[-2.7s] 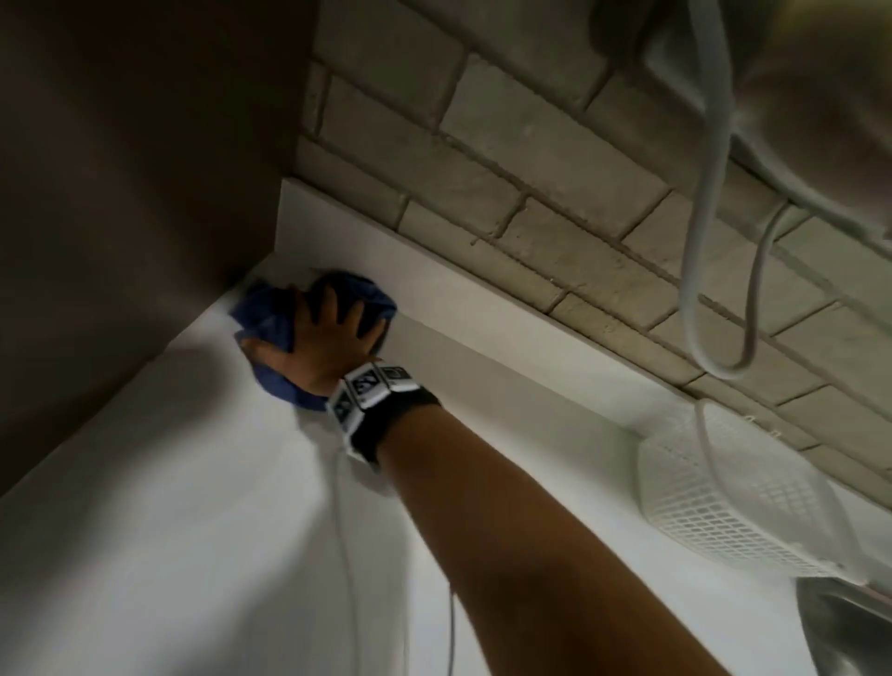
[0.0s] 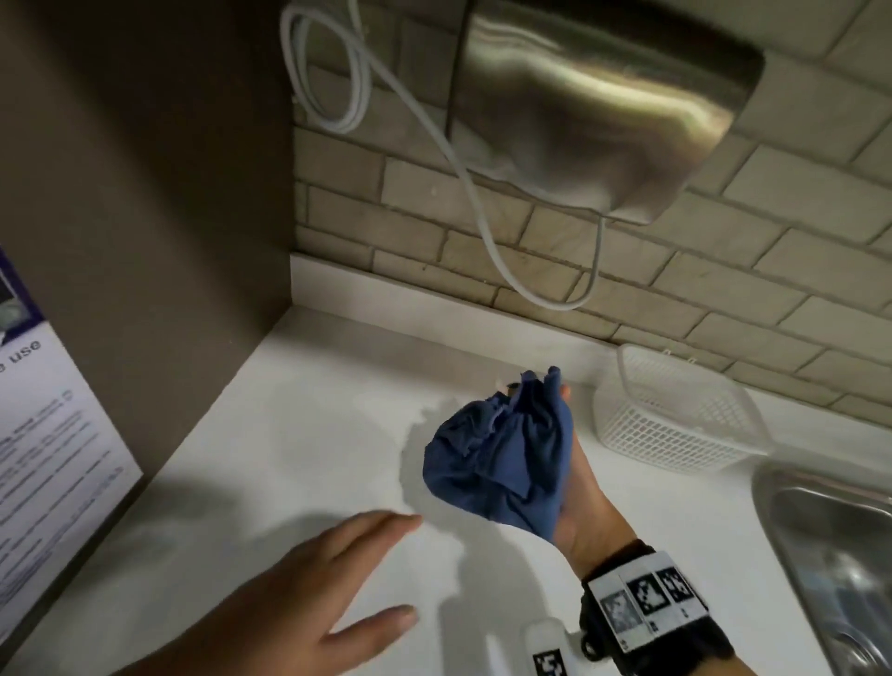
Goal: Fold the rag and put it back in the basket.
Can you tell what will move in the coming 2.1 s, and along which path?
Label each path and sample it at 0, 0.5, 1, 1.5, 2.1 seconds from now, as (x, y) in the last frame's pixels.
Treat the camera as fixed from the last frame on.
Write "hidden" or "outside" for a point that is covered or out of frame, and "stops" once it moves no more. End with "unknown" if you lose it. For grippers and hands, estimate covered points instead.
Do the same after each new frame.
blue rag: hidden (438, 429) (409, 440) (430, 436) (415, 409)

